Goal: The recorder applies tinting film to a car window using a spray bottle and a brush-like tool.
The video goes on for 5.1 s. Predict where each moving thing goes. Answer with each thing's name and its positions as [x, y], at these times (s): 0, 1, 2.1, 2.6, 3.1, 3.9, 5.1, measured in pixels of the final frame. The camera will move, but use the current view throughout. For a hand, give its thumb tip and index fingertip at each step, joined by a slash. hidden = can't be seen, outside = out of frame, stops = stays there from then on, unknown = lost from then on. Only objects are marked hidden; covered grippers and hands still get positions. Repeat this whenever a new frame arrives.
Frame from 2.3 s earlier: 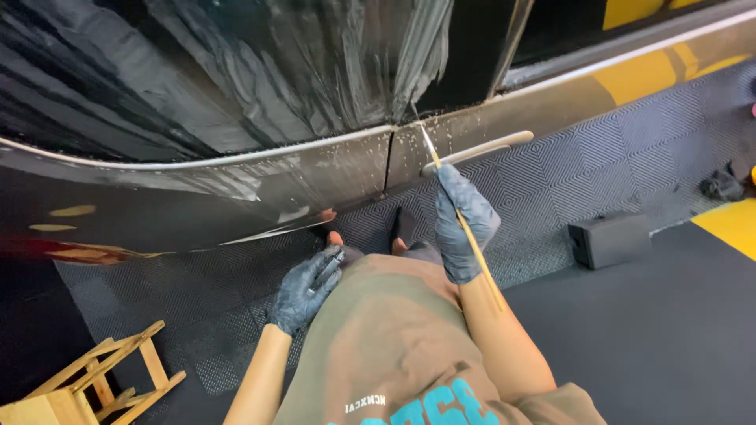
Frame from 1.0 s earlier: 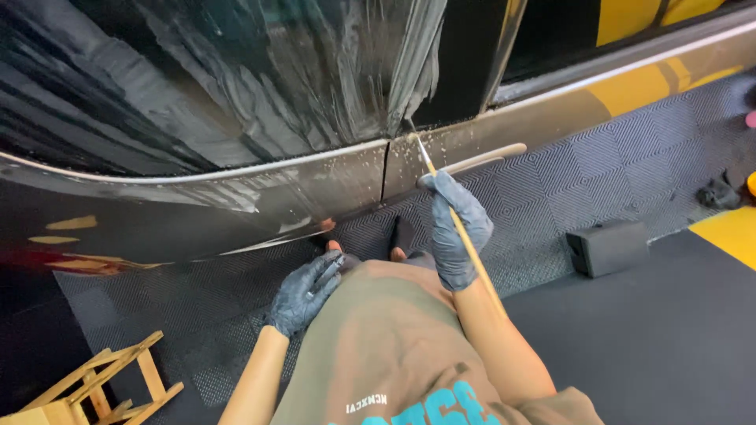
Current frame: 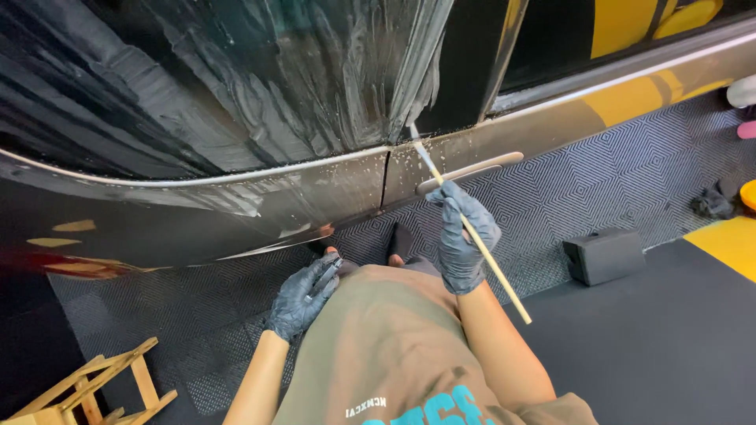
long wooden-handled brush: [469, 228] [460, 229] [346, 248] [161, 223] outside outside hidden
white spray bottle with black nozzle: [321, 280] [318, 284] [282, 314] [223, 330] [186, 334] [177, 339] [179, 333]
left hand: [336, 282]/[332, 259] [332, 284]/[329, 258] [319, 313]/[312, 284] [247, 320]/[238, 296] [198, 332]/[199, 305] [191, 337]/[191, 309] [193, 327]/[196, 298]
right hand: [443, 199]/[441, 184] [429, 200]/[426, 196] [305, 215]/[297, 211] [106, 225]/[101, 218] outside outside unknown

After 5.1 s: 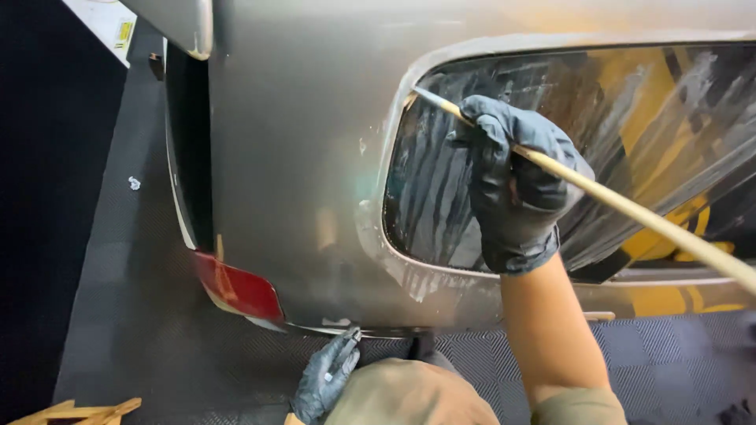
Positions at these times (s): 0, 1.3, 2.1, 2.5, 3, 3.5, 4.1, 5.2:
long wooden-handled brush: [567, 177] outside outside outside outside outside outside outside
white spray bottle with black nozzle: [338, 359] [363, 350] [477, 292] [610, 223] [684, 158] [676, 130] [674, 127] [541, 192]
left hand: [355, 357]/[355, 332] [374, 351]/[374, 329] unknown
right hand: [490, 115]/[480, 116] outside/[754, 119] outside outside outside outside outside outside

